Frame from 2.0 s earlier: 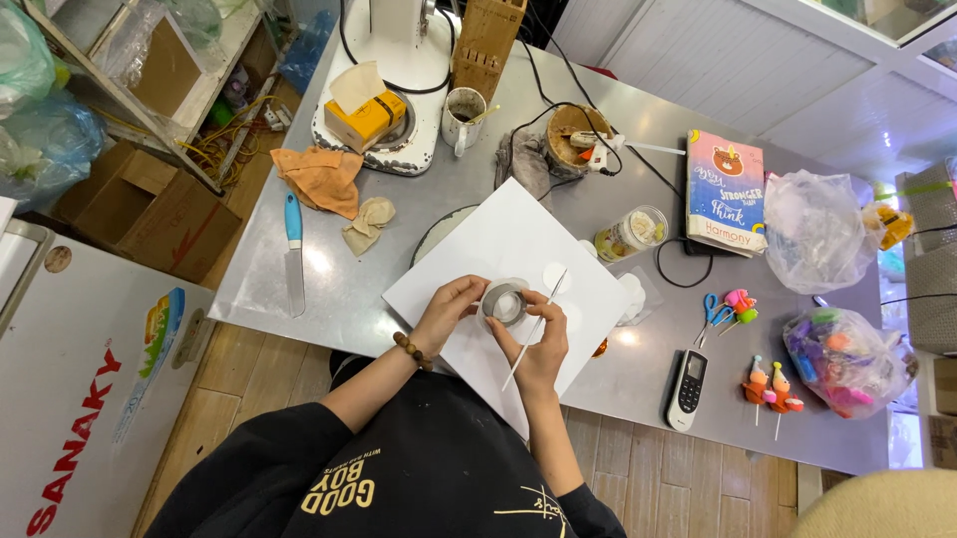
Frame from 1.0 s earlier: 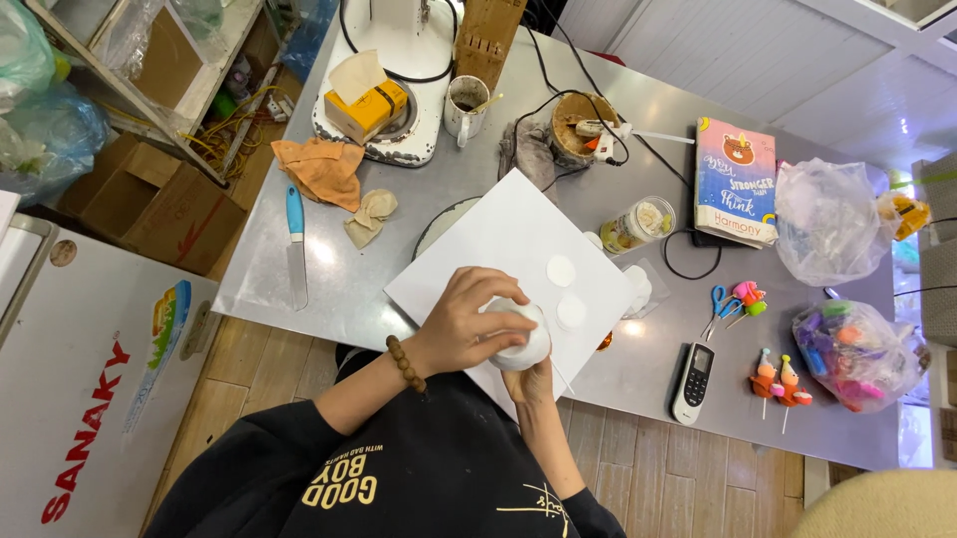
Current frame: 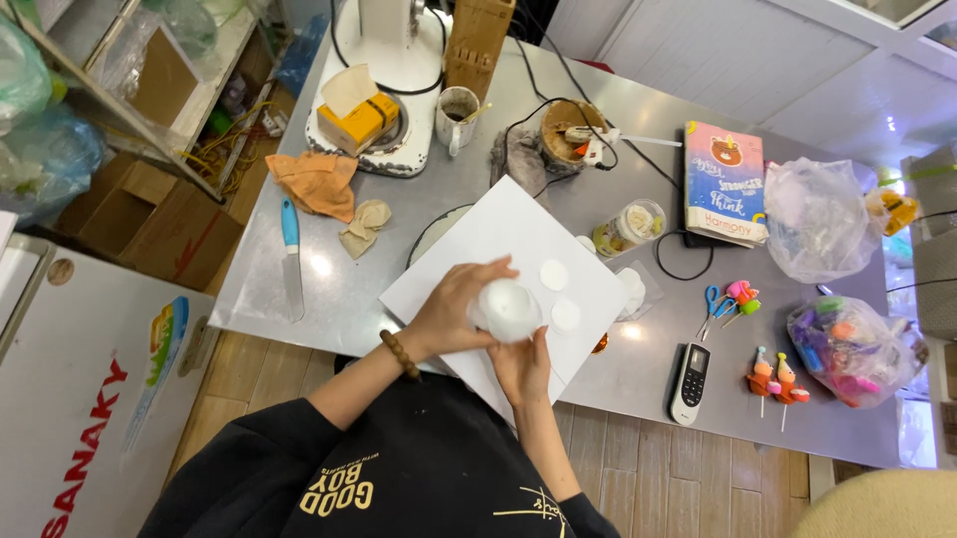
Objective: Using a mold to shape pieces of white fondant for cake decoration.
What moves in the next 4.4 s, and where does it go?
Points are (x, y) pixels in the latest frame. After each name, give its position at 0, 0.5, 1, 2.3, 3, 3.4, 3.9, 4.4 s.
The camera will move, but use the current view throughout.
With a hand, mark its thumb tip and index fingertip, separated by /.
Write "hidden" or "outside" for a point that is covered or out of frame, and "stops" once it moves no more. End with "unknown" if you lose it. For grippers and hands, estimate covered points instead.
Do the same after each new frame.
white dome-shaped mold: (507, 309) (483, 232) stops
square white board: (505, 297) (515, 305) (506, 289) (505, 269) (512, 265) (505, 263) stops
stack of white fondant discs: hidden hidden hidden hidden (643, 258) (639, 258) (688, 258) (677, 258)
left hand: (507, 339)/(510, 263) (488, 313)/(483, 235) (481, 303)/(449, 238) (447, 293)/(436, 248) (464, 289)/(453, 249) stops
right hand: (549, 326)/(516, 302) (613, 385)/(633, 368) (594, 321)/(608, 316) (638, 290)/(655, 278) (633, 265)/(654, 257) (631, 260)/(645, 257) (696, 255)/(699, 254) (653, 269)/(657, 261)

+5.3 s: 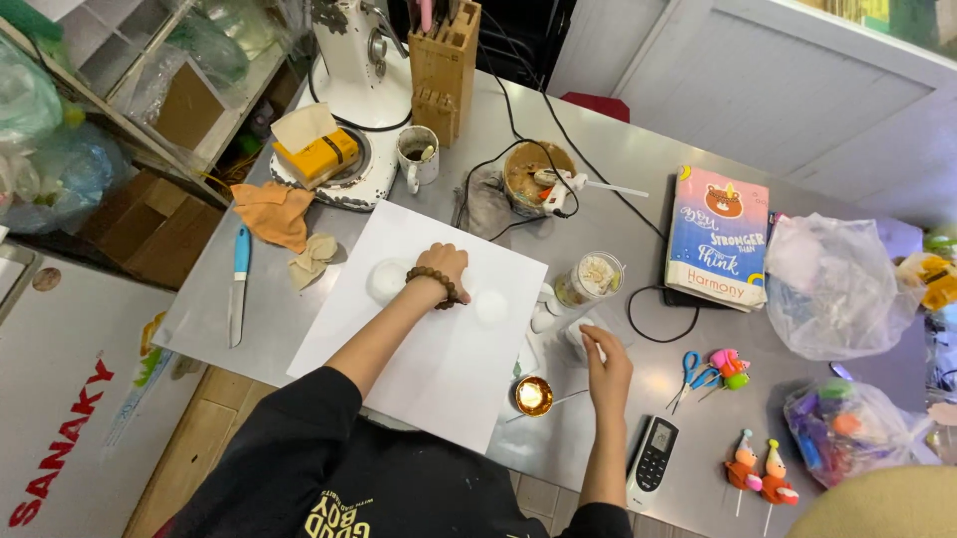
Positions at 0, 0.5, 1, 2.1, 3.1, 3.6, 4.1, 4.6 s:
stack of white fondant discs: (580, 332) (502, 319) (523, 330) (513, 318) (495, 316) (507, 325) (518, 316) (509, 301)
left hand: (467, 303)/(461, 269) (503, 312)/(498, 304) (454, 258)/(456, 252) (503, 327)/(509, 301) (497, 306)/(492, 292) (459, 280)/(453, 271) (469, 281)/(463, 270) (488, 337)/(479, 317)
right hand: (585, 338)/(580, 330) (516, 320)/(501, 309) (516, 333)/(525, 320) (518, 331)/(525, 320) (502, 342)/(519, 323) (521, 328)/(519, 320) (505, 322)/(525, 303) (511, 309)/(529, 297)

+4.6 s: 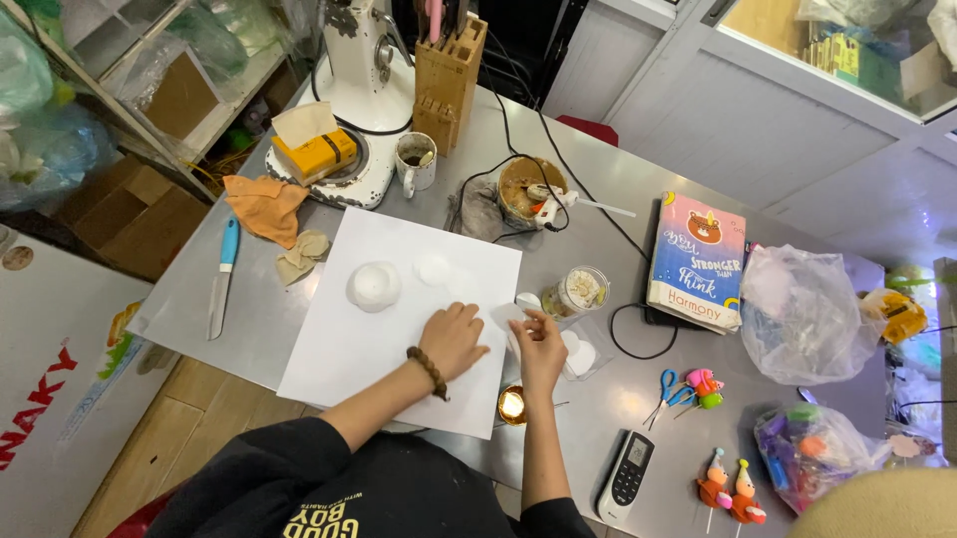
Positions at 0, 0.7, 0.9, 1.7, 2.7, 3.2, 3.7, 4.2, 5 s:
stack of white fondant discs: (507, 315) (481, 287) hidden hidden hidden hidden hidden hidden hidden
stack of white fondant discs: (576, 350) (576, 350) (561, 346) (576, 341) (488, 346) (485, 333) (491, 340) (490, 345) (469, 325)
left hand: (484, 349)/(476, 330) (480, 329)/(463, 292) (478, 312)/(463, 281) (479, 347)/(470, 324) (426, 262)/(435, 248) (476, 315)/(475, 301) (437, 260)/(437, 246) (444, 270)/(445, 262) (440, 253)/(436, 245)
right hand: (508, 323)/(526, 312) (486, 287)/(492, 284) (567, 336)/(573, 336) (576, 343)/(589, 346) (491, 347)/(499, 339) (485, 338)/(493, 328) (490, 339)/(498, 333) (489, 343)/(497, 336) (466, 323)/(474, 314)

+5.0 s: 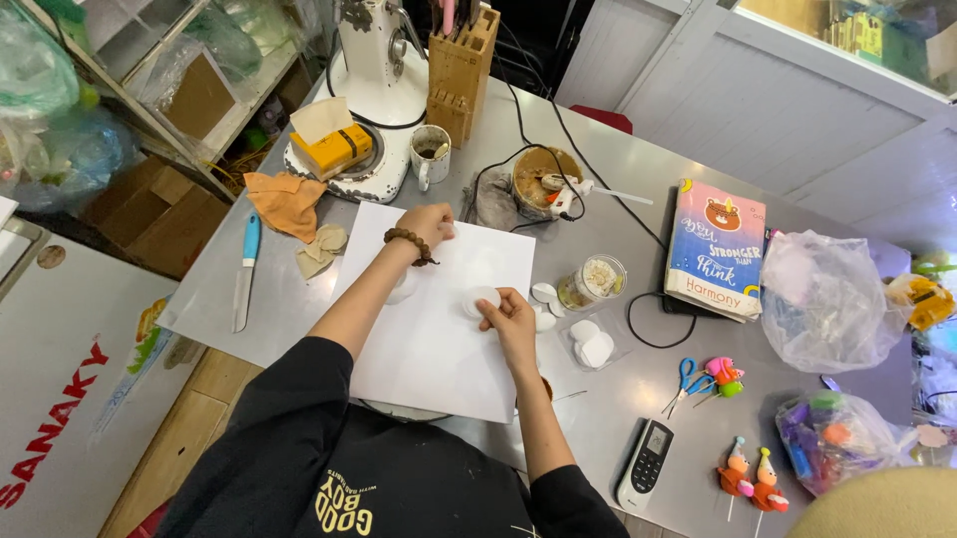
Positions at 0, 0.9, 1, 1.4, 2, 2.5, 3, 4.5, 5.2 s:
stack of white fondant discs: (480, 303) (496, 324) (493, 322) (494, 324) (479, 258) (494, 269) (492, 273) (498, 277) (512, 281)
left hand: (452, 236)/(448, 229) (482, 248)/(477, 241) (477, 288)/(476, 279) (449, 289)/(445, 284) (442, 277)/(439, 272) (455, 266)/(451, 241) (480, 251)/(479, 249) (441, 239)/(446, 227) (454, 275)/(457, 259)
right hand: (478, 304)/(485, 295) (495, 324)/(502, 317) (493, 322)/(500, 317) (493, 323)/(500, 316) (485, 257)/(488, 258) (499, 265)/(501, 270) (496, 268)/(498, 275) (497, 272)/(503, 276) (516, 279)/(519, 282)

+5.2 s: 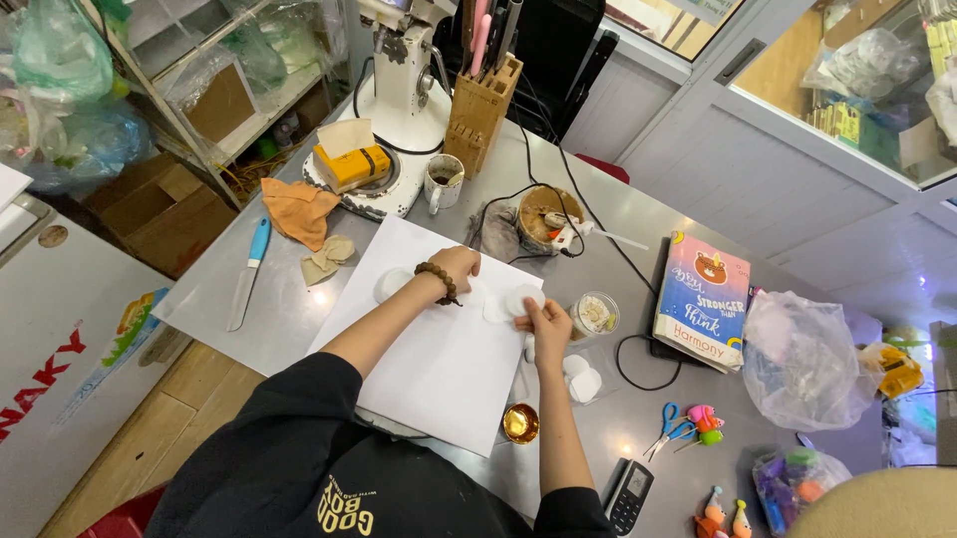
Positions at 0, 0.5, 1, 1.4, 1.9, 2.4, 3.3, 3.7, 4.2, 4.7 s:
stack of white fondant discs: (523, 302) (517, 298) (530, 310) (541, 312) (529, 307) (536, 312) (536, 307) (531, 306) (531, 303) hidden
left hand: (467, 291)/(471, 276) (509, 281)/(514, 273) (516, 284)/(522, 283) (500, 298)/(499, 277) (523, 284)/(524, 292) (495, 294)/(497, 274) (516, 292)/(512, 280) (521, 286)/(516, 282) (497, 293)/(498, 279) (492, 302)/(514, 287)
right hand: (528, 300)/(529, 303) (527, 305)/(528, 299) (540, 314)/(540, 308) (551, 315)/(549, 312) (535, 312)/(540, 308) (542, 315)/(547, 313) (544, 313)/(547, 313) (538, 313)/(541, 313) (537, 308)/(546, 300) (555, 307)/(561, 304)

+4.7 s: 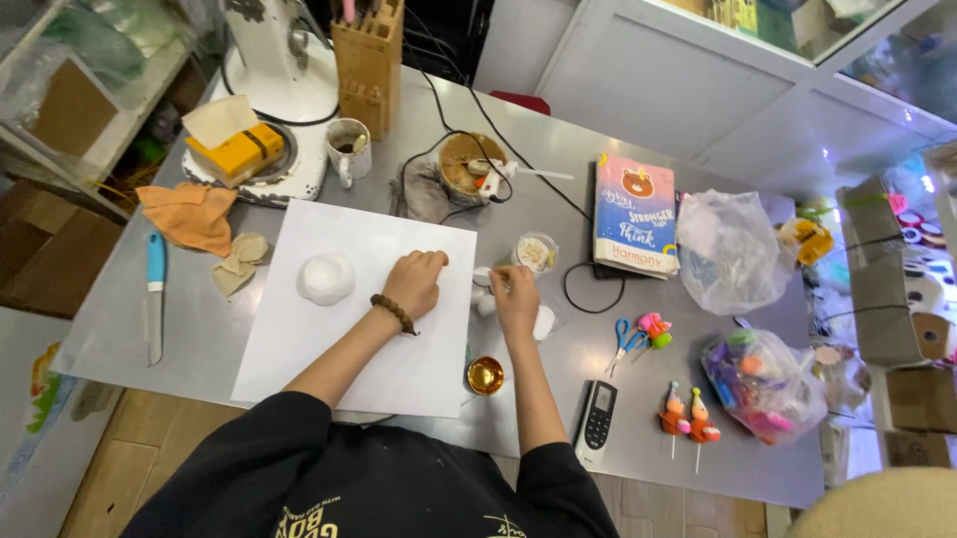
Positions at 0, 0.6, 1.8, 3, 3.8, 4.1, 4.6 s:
stack of white fondant discs: (541, 320) (525, 318) (425, 288) (439, 291) (428, 290) stops
left hand: (425, 284)/(444, 264) (409, 331)/(430, 317) (418, 278)/(423, 263) (418, 282)/(424, 263) (414, 284)/(430, 272) (411, 273)/(413, 250) (405, 259)/(405, 261)
right hand: (490, 275)/(495, 271) (524, 325)/(537, 310) (430, 299)/(445, 290) (449, 295)/(456, 297) (438, 291)/(444, 294) (444, 295)/(450, 298) (437, 293)/(443, 295)

